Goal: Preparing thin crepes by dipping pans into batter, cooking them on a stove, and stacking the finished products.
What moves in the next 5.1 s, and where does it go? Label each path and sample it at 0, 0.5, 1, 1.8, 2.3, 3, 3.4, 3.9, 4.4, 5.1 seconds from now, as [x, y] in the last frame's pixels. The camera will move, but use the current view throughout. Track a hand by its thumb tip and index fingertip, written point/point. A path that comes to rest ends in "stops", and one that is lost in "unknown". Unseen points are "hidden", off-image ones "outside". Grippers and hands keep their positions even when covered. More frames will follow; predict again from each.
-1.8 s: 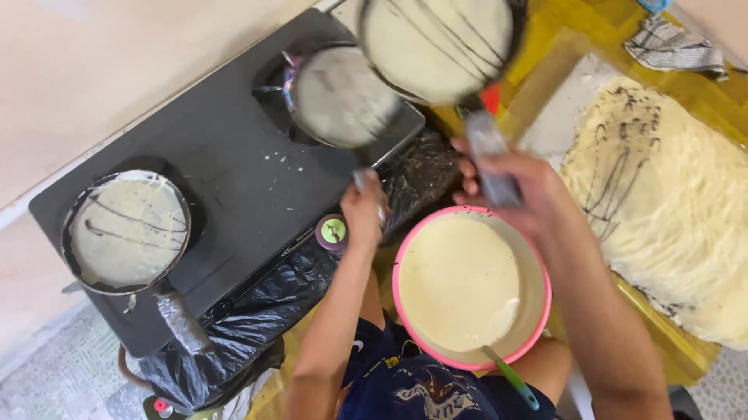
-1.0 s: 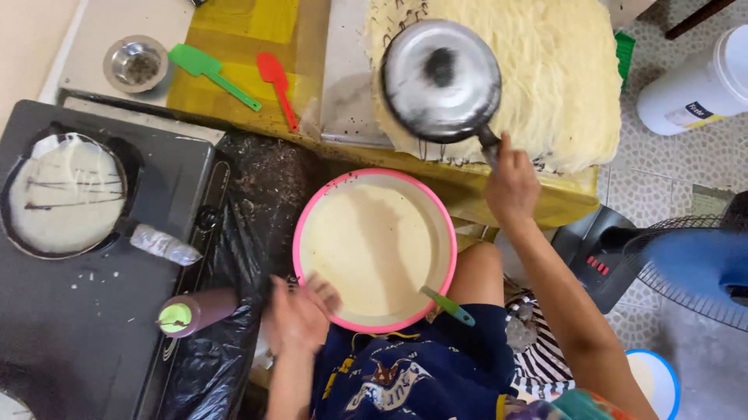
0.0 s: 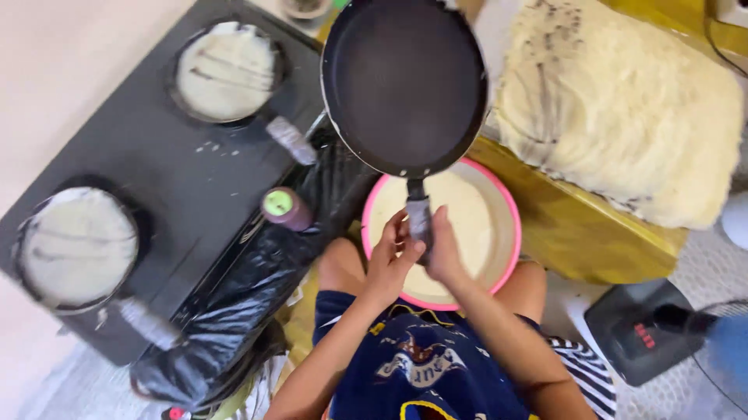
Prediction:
black frying pan with foil-wrapped handle: [404, 82] [109, 144] [323, 147] [571, 344] [620, 368] [605, 372] [629, 389] [631, 399] [581, 382] [583, 387]
red silicone spatula: [405, 39] [405, 39] [416, 37] [563, 403] [544, 387] [524, 370] [549, 385] [542, 382] [554, 374] [557, 394]
left hand: [426, 248]/[406, 215] [289, 259]/[277, 241] [316, 264]/[296, 257] [513, 334]/[500, 315] [585, 330]/[583, 325] [544, 326]/[536, 332] [568, 339]/[560, 351] [575, 344]/[565, 356] [527, 340]/[523, 345] [535, 347]/[531, 353]
right hand: [443, 202]/[407, 221] [304, 260]/[302, 255] [417, 60]/[429, 37] [556, 412]/[558, 411] [534, 401]/[536, 397] [522, 396]/[520, 393] [540, 402]/[534, 398] [534, 402]/[530, 396] [548, 394]/[547, 386] [540, 395]/[539, 391]

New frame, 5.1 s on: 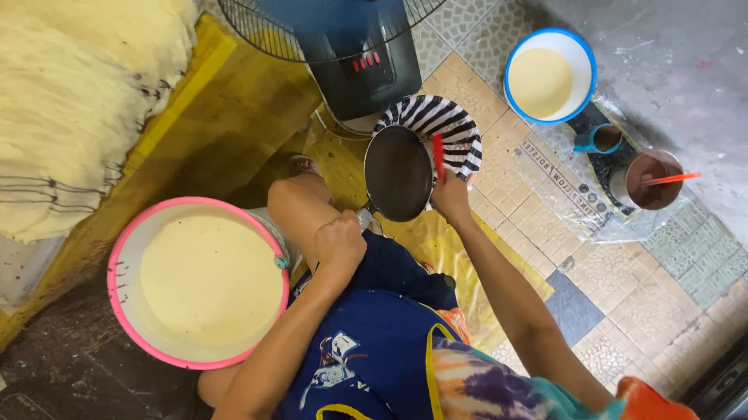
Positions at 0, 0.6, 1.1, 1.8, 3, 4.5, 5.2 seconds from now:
black frying pan with foil-wrapped handle: [399, 173] [406, 168] [408, 175] [438, 170] outside outside outside
red silicone spatula: [439, 159] [493, 138] [483, 154] [424, 158] [253, 207] outside outside
left hand: [344, 220]/[348, 228] [352, 256]/[344, 239] [353, 271]/[354, 261] [370, 286]/[375, 277] outside outside outside
right hand: [435, 179]/[436, 174] [485, 168]/[481, 168] [470, 174]/[466, 170] [446, 195]/[450, 182] [286, 211]/[280, 204] outside outside

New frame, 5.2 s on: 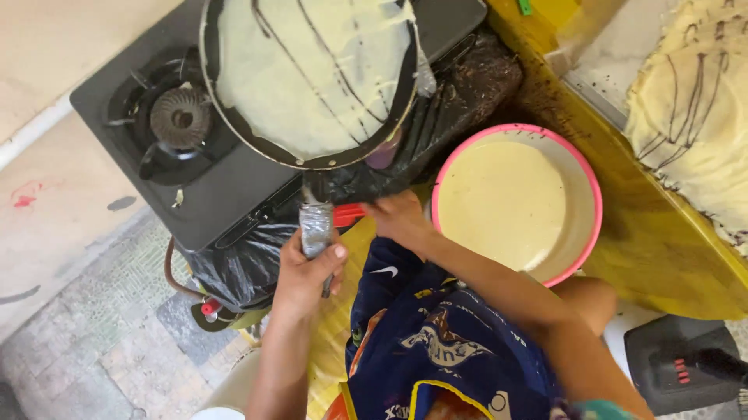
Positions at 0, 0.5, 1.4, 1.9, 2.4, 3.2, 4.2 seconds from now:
black frying pan with foil-wrapped handle: [310, 64] [518, 120] outside outside [271, 157] [651, 336] outside
red silicone spatula: [351, 213] [360, 217] [360, 217] [360, 217] [360, 217] [653, 392] outside
left hand: [343, 244]/[334, 247] [464, 257]/[450, 268] [551, 331]/[525, 331] [575, 295]/[553, 253] [337, 277]/[326, 275] [518, 350]/[495, 353] [555, 404]/[532, 381]
right hand: [377, 215]/[365, 202] [456, 257]/[436, 245] [740, 257]/outside [637, 236]/[638, 237] [370, 217]/[365, 209] [588, 393]/[603, 381] outside

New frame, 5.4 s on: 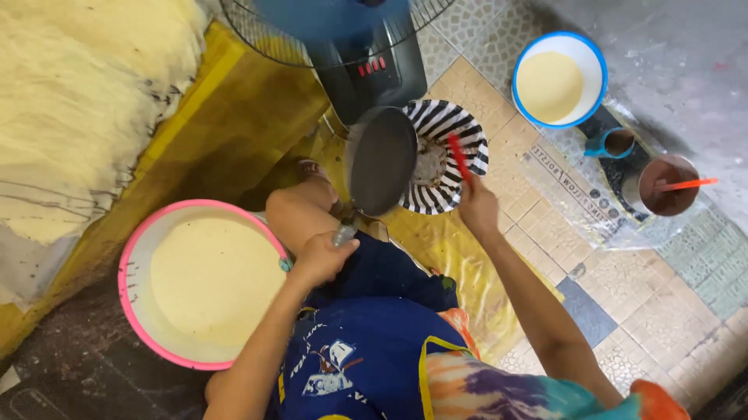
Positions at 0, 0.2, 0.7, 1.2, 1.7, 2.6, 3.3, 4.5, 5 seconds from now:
black frying pan with foil-wrapped handle: [382, 161] [393, 163] [403, 172] [410, 184] [401, 168] outside outside stops
red silicone spatula: [460, 160] [474, 155] [457, 157] [415, 149] [453, 151] [351, 123] [193, 362] outside [70, 376]
left hand: [358, 238]/[340, 240] [327, 210]/[321, 209] [334, 224]/[323, 225] [335, 196]/[341, 199] [316, 190]/[327, 193] outside outside outside outside
right hand: [463, 183]/[464, 174] [475, 183]/[475, 167] [464, 182]/[464, 167] [434, 170]/[427, 156] [468, 165]/[472, 161] [370, 143]/[371, 131] [220, 345]/[217, 335] outside/[96, 399] [122, 382]/[103, 363]

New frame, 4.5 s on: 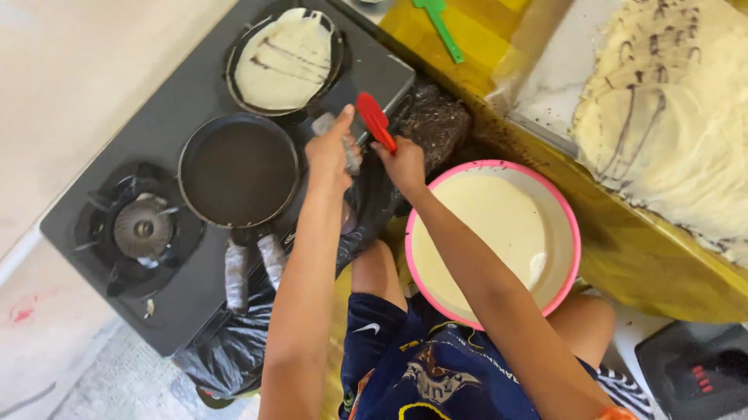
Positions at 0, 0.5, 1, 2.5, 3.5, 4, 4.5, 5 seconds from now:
black frying pan with foil-wrapped handle: [284, 62] [409, 64] [361, 84] [696, 127] [302, 120] [565, 235] outside outside
red silicone spatula: [376, 123] [439, 149] [376, 167] [376, 167] [394, 145] [629, 286] [611, 410] [602, 418]
left hand: [350, 108]/[347, 133] [428, 188]/[410, 202] [370, 200]/[378, 220] [592, 283]/[558, 243] [348, 266]/[344, 261] [493, 311]/[478, 309] outside/[537, 390] outside/[549, 391]
right hand: [374, 147]/[390, 151] [428, 188]/[437, 165] [387, 186]/[393, 177] [611, 234]/[597, 259] [379, 168]/[391, 166] [607, 327]/[613, 307] [593, 418]/[589, 414] outside

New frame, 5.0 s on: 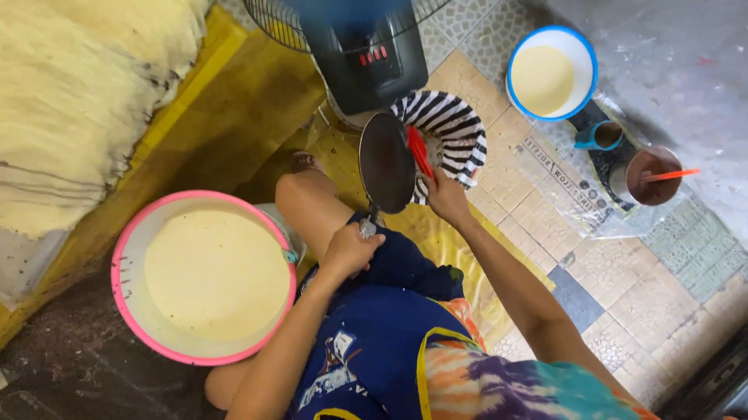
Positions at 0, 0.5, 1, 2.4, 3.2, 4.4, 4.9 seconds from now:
black frying pan with foil-wrapped handle: [387, 162] [379, 158] [378, 149] [399, 166] [333, 149] [336, 178] [59, 325]
red silicone spatula: [420, 153] [438, 162] [434, 178] [485, 149] [449, 144] [432, 162] [439, 144]
left hand: [379, 242]/[362, 239] [368, 237]/[358, 238] [366, 234]/[357, 239] [310, 200]/[317, 201] [328, 279]/[317, 275] [295, 248]/[289, 252] [199, 417]/[194, 400]
right hand: [430, 179]/[433, 175] [449, 189]/[449, 183] [446, 203]/[447, 195] [483, 177]/[479, 176] [447, 169]/[453, 169] [435, 196]/[439, 180] [451, 148]/[466, 144]

